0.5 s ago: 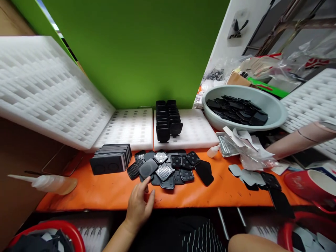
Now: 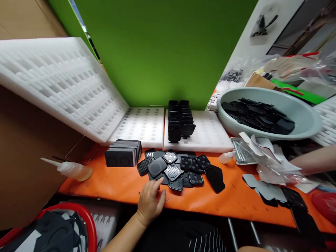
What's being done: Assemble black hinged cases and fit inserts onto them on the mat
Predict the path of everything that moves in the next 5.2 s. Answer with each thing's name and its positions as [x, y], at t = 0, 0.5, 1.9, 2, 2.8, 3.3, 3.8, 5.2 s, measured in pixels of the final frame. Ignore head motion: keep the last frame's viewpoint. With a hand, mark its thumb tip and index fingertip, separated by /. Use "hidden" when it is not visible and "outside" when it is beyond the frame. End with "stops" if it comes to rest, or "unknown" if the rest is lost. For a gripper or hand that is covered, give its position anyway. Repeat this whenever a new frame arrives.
black hinged case: hidden hidden [198, 186] [190, 188] [182, 200] [183, 204] [193, 211] [176, 202]
black hinged case: [300, 212] [300, 212] [300, 212] [300, 212] [280, 206] [216, 172] stops
left hand: [162, 190]/[162, 178] [161, 190]/[162, 178] [184, 194]/[186, 189] [192, 197]/[193, 196] [179, 201]/[190, 196] [189, 217]/[193, 209] [198, 222]/[198, 209] [178, 226]/[182, 194]

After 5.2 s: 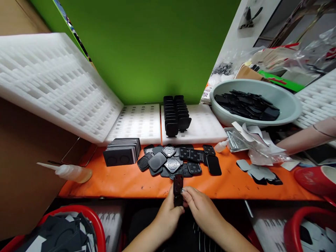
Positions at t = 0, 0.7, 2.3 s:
black hinged case: [178, 191] [183, 192] [142, 184]
left hand: [182, 212]/[183, 184] [179, 215]/[184, 188] [139, 178]/[130, 171]
right hand: [183, 192]/[181, 200] [181, 198]/[184, 202] [218, 166]/[218, 161]

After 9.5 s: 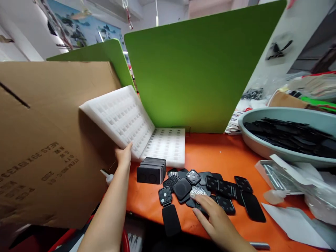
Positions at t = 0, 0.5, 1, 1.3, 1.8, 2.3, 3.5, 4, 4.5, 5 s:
empty white slotted foam tray: [123, 120] [196, 136] [224, 142] [218, 143] [214, 144] [211, 147] [215, 150] stops
black hinged case: [169, 209] [169, 209] [169, 209] [169, 209] [169, 209] [169, 209] [171, 215] [183, 215] [207, 222] [214, 231]
short metal rod tool: [259, 246] [259, 246] [259, 246] [259, 246] [259, 246] [259, 246] [259, 246] [259, 246] [248, 237] hidden
left hand: [132, 142]/[121, 140] [210, 178]/[196, 162] [192, 165]/[184, 155] [189, 167]/[183, 157] [191, 167]/[187, 157] [193, 170]/[192, 160] [173, 218]/[167, 205] [184, 213]/[186, 211] [207, 215]/[208, 213] [207, 241]/[218, 224]
right hand: [195, 209]/[189, 198] [245, 167]/[246, 160] [265, 149]/[261, 144] [258, 148]/[255, 144] unknown

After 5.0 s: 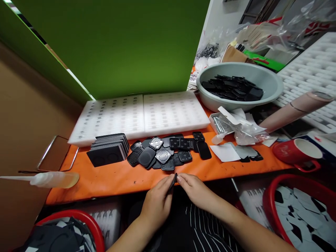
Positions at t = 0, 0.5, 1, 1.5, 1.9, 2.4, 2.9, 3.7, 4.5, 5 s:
black hinged case: [173, 183] [171, 187] [166, 182] [156, 180] [168, 190] [166, 194] [120, 177] stops
black hinged case: [146, 157] [146, 157] [146, 157] [146, 157] [146, 157] [146, 157] [146, 157] [154, 163] [166, 175] [163, 180]
short metal rod tool: hidden hidden hidden [170, 183] [173, 190] [177, 200] [173, 183] [172, 163] [171, 178] hidden
left hand: [169, 192]/[177, 176] [168, 196]/[174, 180] [168, 190]/[169, 176] [161, 177]/[163, 179] [167, 192]/[172, 182] [164, 198]/[171, 184] [122, 169]/[117, 161] [158, 162]/[159, 153] [167, 192]/[170, 173] [165, 198]/[169, 180]
right hand: [176, 176]/[177, 187] [172, 175]/[174, 185] [168, 181]/[166, 187] [167, 174]/[166, 187] [166, 186]/[169, 193] [168, 183]/[170, 192] [169, 168]/[167, 181] [170, 165]/[166, 166] [163, 177]/[168, 184] [161, 186]/[164, 192]

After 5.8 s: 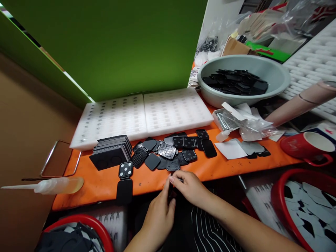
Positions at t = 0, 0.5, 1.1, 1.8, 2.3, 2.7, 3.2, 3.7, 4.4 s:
black hinged case: [171, 189] [166, 188] [167, 189] [168, 204] [137, 185] [137, 180] stops
black hinged case: [152, 162] [152, 162] [152, 162] [152, 162] [152, 162] [152, 162] [156, 169] [154, 172] [162, 176]
short metal rod tool: hidden [173, 184] [177, 191] [178, 204] [156, 179] [158, 175] [161, 171] [163, 167] [168, 171]
left hand: [172, 198]/[172, 180] [166, 193]/[170, 181] [166, 191]/[170, 184] [167, 207]/[173, 197] [140, 184]/[138, 175] [134, 172]/[133, 160] [141, 166]/[142, 158] [160, 179]/[162, 170] [169, 184]/[167, 169]
right hand: [169, 177]/[174, 187] [171, 178]/[175, 189] [173, 179]/[172, 192] [170, 194]/[172, 200] [153, 178]/[154, 185] [144, 162]/[142, 150] [156, 161]/[160, 161] [163, 167]/[162, 170] [166, 172]/[166, 176]

